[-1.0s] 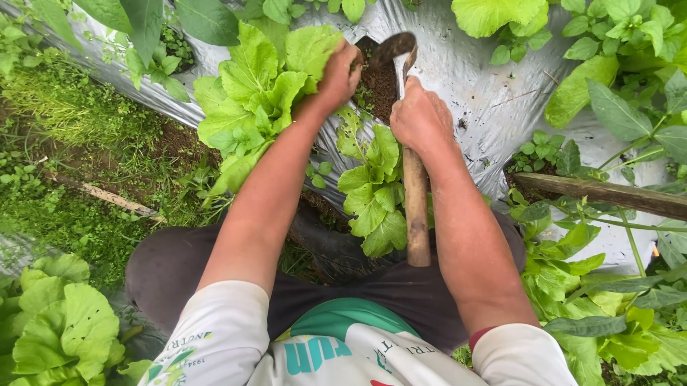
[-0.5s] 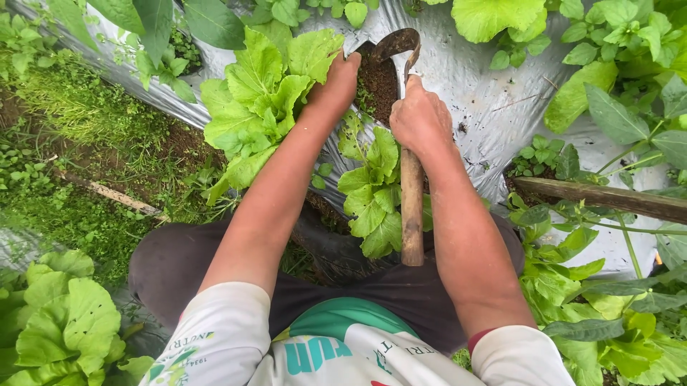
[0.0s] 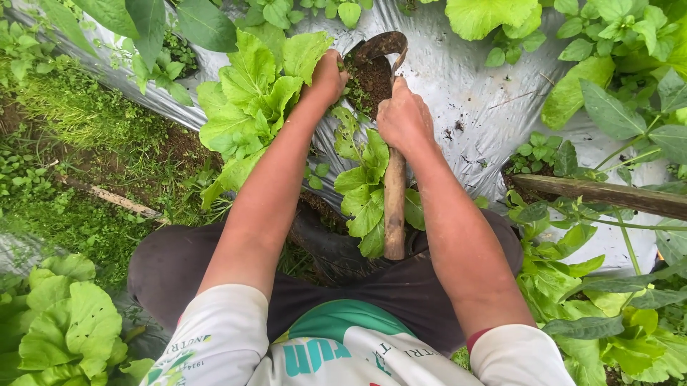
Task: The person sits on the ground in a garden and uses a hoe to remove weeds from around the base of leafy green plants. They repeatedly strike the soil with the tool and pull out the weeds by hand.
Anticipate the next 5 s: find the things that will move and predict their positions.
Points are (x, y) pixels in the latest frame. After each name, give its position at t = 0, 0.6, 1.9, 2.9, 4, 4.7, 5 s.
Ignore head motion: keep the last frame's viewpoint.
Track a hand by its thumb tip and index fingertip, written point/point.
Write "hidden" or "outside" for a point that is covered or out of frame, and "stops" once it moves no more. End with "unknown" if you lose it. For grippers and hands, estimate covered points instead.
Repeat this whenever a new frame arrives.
wooden-handled hand hoe: (396, 157) (391, 156) (404, 161) (407, 158) (414, 155) stops
left hand: (346, 78)/(345, 72) (340, 73)/(343, 68) (340, 82)/(345, 55) (343, 55)/(339, 44) (357, 58)/(348, 40) (358, 96)/(364, 97) (359, 92)/(360, 100)
right hand: (389, 107)/(392, 90) (386, 105)/(387, 95) (394, 109)/(398, 97) (400, 105)/(402, 95) (411, 100)/(415, 85) (413, 100)/(414, 89) (413, 103)/(417, 82)

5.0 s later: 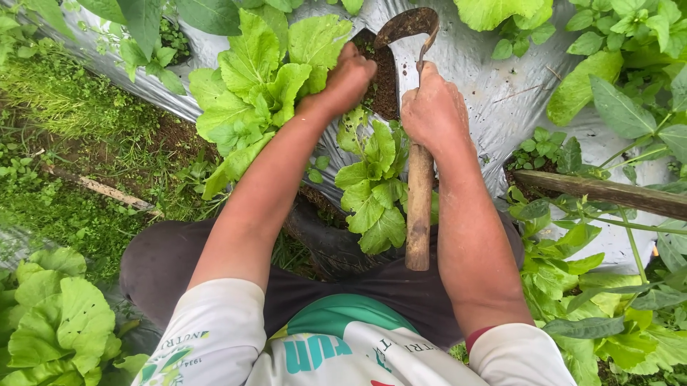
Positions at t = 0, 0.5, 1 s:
left hand: (360, 83)/(362, 91) (347, 58)/(343, 59) (346, 56)/(335, 44)

